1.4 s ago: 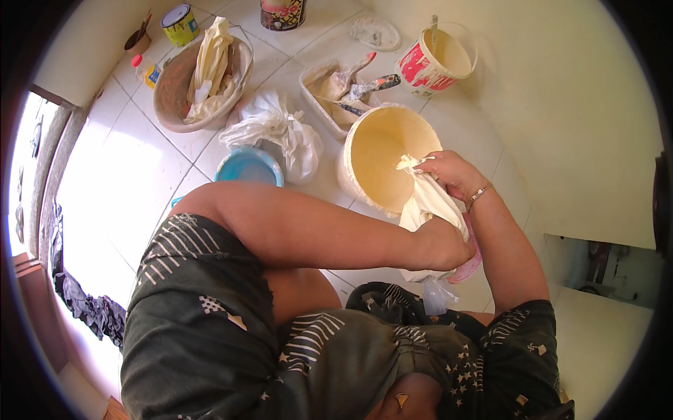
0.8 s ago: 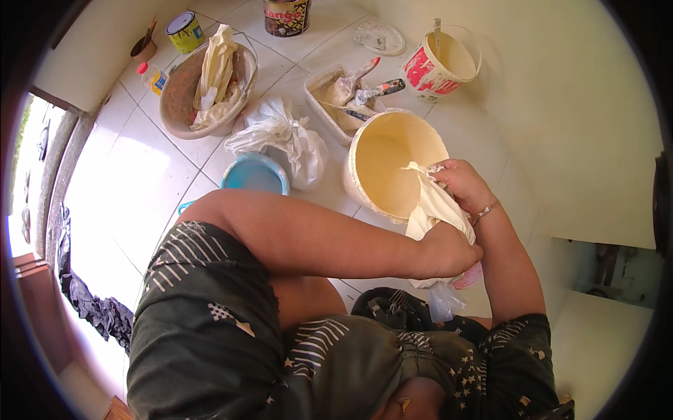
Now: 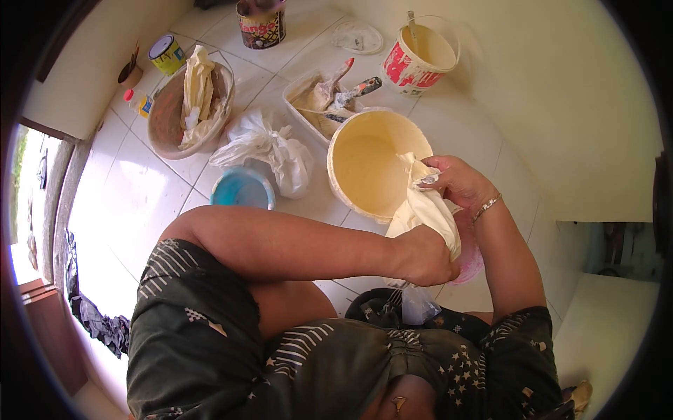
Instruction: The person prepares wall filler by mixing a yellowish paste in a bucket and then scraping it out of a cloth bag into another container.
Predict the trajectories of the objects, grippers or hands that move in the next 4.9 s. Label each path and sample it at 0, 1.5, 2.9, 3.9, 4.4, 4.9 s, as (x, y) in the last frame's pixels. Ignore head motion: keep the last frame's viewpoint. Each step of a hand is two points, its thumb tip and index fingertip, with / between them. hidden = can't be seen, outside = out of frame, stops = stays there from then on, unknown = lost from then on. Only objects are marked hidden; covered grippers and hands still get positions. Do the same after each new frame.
cream paste-coated plastic bag: (423, 212) (416, 210) (417, 210) (437, 250) (555, 265) (492, 264)
left hand: (451, 269)/(430, 269) (458, 262)/(439, 260) (451, 263)/(442, 257) (455, 307)/(452, 295) (503, 311)/(511, 290) (470, 255)/(478, 237)
right hand: (418, 181)/(409, 172) (390, 136)/(394, 135) (378, 133)/(382, 157) (505, 157)/(481, 150) (653, 249)/(632, 205) (497, 213)/(498, 213)

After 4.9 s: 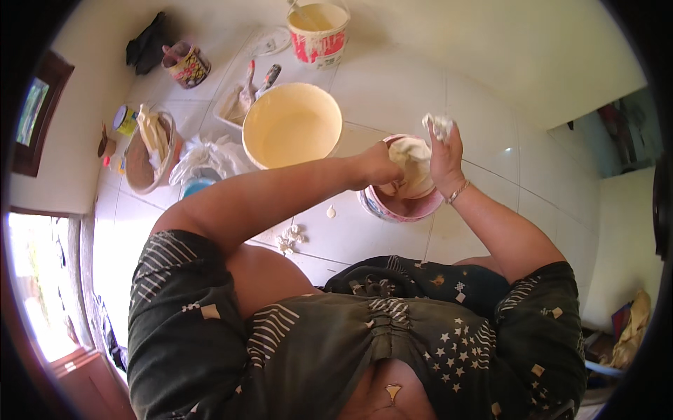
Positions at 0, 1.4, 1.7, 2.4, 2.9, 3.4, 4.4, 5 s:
cream paste-coated plastic bag: (412, 168) (382, 172) stops
small crumpled white rag: (291, 238) (265, 226) (200, 200) (188, 120) (214, 157) (220, 105) (225, 124) (326, 207)
left hand: (409, 177)/(418, 157) (272, 229)/(270, 226) (198, 190)/(212, 184) (209, 169)/(212, 146) (222, 162)/(223, 154) (221, 115)/(226, 121) (233, 131)/(223, 110) (251, 145)/(243, 139)
right hand: (425, 124)/(433, 126) (307, 167)/(292, 150) (277, 174)/(258, 139) (221, 115)/(230, 55) (229, 133)/(231, 53) (257, 124)/(240, 88) (244, 122)/(240, 119) (335, 209)/(336, 204)

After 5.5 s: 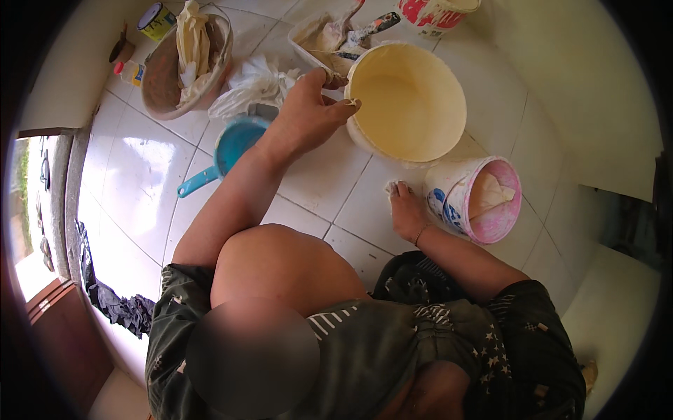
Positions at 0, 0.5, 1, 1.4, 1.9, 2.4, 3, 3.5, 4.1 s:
small crumpled white rag: (391, 189) (392, 204) (404, 195) (378, 209) (366, 117) (281, 63) (252, 63) (223, 54) (226, 67)
left hand: (356, 103)/(338, 89) (342, 87)/(322, 81) (343, 68)/(330, 69) (330, 70)/(318, 71) (300, 57)/(329, 81) (272, 62)/(296, 62) (234, 70)/(259, 58) (222, 60)/(236, 54) (224, 73)/(237, 67)
right hand: (397, 203)/(395, 194) (390, 200)/(392, 199) (406, 201)/(407, 196) (386, 213)/(385, 211) (382, 126)/(368, 111) (294, 71)/(294, 60) (268, 59)/(274, 55) (347, 2)/(333, 1) (448, 20)/(453, 14)

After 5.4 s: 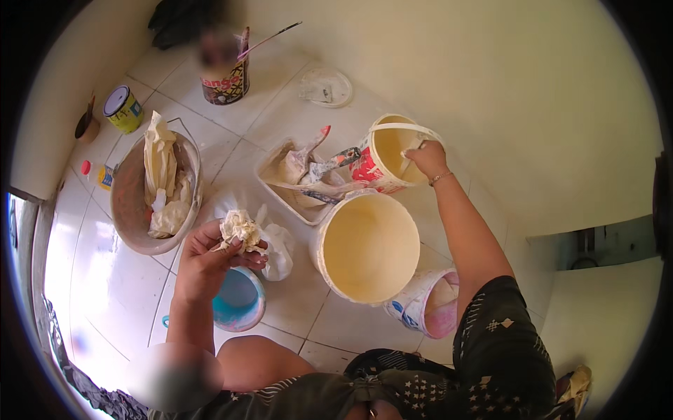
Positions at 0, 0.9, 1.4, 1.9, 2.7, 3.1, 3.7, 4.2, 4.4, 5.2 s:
small crumpled white rag: (240, 230) (257, 251) (275, 257) (256, 271) (260, 275) (267, 270) (259, 271) stops
paste-coated stirring stick: (406, 162) (477, 161) (380, 251) (379, 241) (360, 233) (353, 242) (364, 228) (362, 223) (349, 258) (385, 257)
left hand: (234, 240)/(248, 229) (257, 262)/(265, 250) (275, 267)/(285, 252) (260, 280)/(267, 265) (261, 287)/(270, 272) (270, 282)/(277, 267) (262, 283)/(269, 267) stops
right hand: (403, 155)/(406, 148) (501, 154)/(492, 148) (377, 244)/(374, 234) (378, 228)/(376, 222) (363, 221)/(363, 212) (352, 234)/(354, 225) (357, 223)/(358, 212) (353, 214)/(357, 206) (342, 248)/(344, 237) (375, 238)/(374, 232)

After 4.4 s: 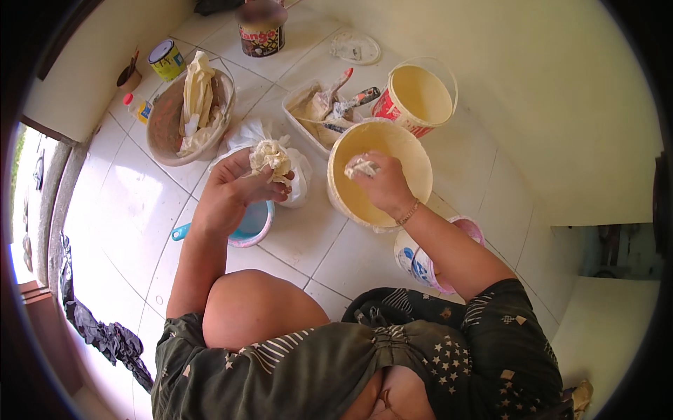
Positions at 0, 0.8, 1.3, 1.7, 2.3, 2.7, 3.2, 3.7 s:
small crumpled white rag: (269, 159) (265, 163) (261, 164) (264, 163) (275, 161) (137, 119) hidden hidden
paste-coated stirring stick: (355, 170) (393, 179) (393, 172) (390, 176) (381, 157) (389, 154) (380, 162) (374, 174)
left hand: (270, 167)/(280, 162) (266, 171)/(276, 163) (262, 171)/(272, 164) (266, 171)/(276, 163) (273, 168)/(283, 162) (129, 132)/(144, 103) unknown
right hand: (354, 175)/(357, 165) (389, 173)/(389, 169) (385, 168)/(385, 163) (389, 172)/(387, 167) (382, 160)/(380, 155) (384, 162)/(387, 158) (379, 167)/(378, 156) (374, 179)/(373, 170)

